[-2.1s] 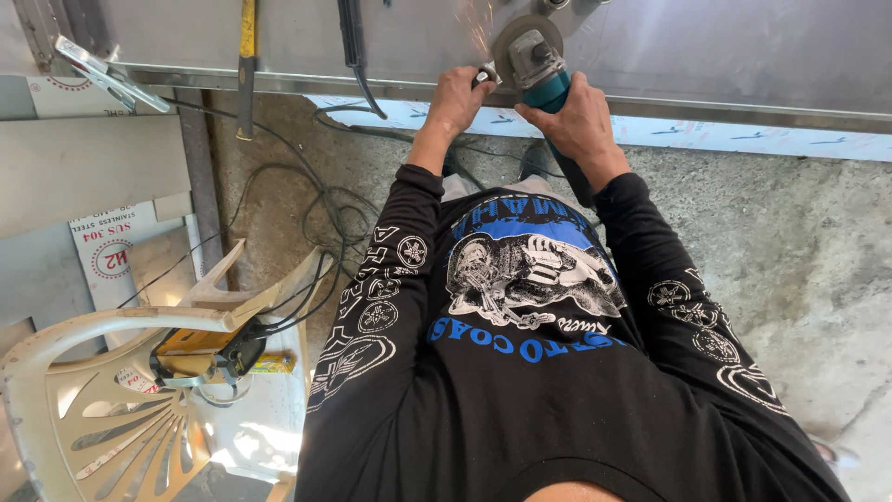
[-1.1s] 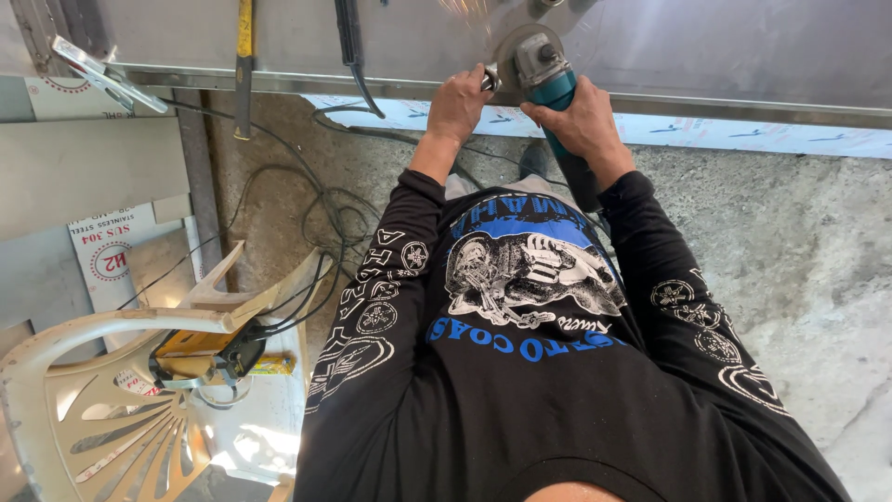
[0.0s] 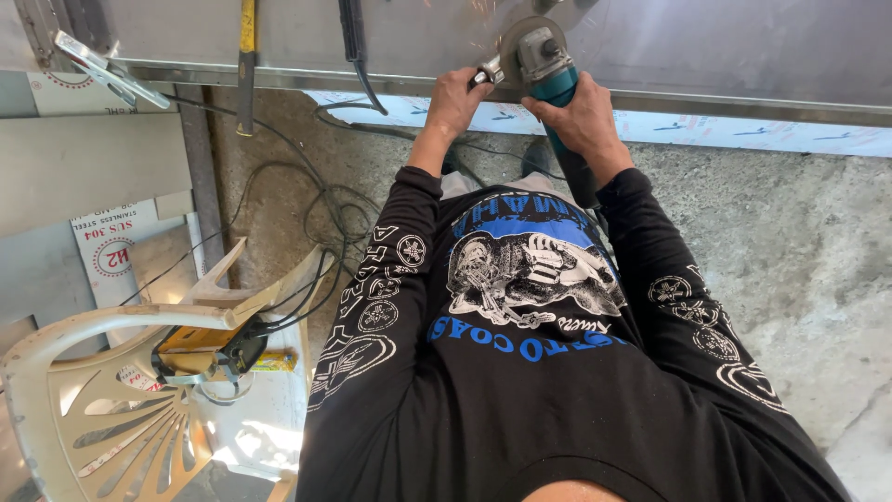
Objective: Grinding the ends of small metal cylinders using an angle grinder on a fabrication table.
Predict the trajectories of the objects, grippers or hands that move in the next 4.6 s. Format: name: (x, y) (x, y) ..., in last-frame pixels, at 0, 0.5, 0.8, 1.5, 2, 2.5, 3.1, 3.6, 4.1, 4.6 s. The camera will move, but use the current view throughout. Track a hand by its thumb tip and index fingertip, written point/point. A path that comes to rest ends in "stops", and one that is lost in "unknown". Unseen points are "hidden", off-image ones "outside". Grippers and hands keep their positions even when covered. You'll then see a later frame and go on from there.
left hand: (492, 84)/(482, 81) (491, 86)/(485, 85) (491, 85)/(485, 77) (493, 82)/(486, 72) (490, 83)/(483, 76) (487, 76)/(478, 61) (487, 82)/(480, 71) (486, 83)/(481, 68) (485, 82)/(480, 65) (490, 83)/(483, 75)
right hand: (525, 103)/(565, 92) (529, 106)/(568, 96) (525, 106)/(564, 95) (525, 106)/(568, 93) (530, 104)/(572, 93) (533, 98)/(562, 92) (526, 101)/(544, 103) (525, 102)/(543, 103) (528, 101)/(547, 105) (523, 104)/(561, 91)

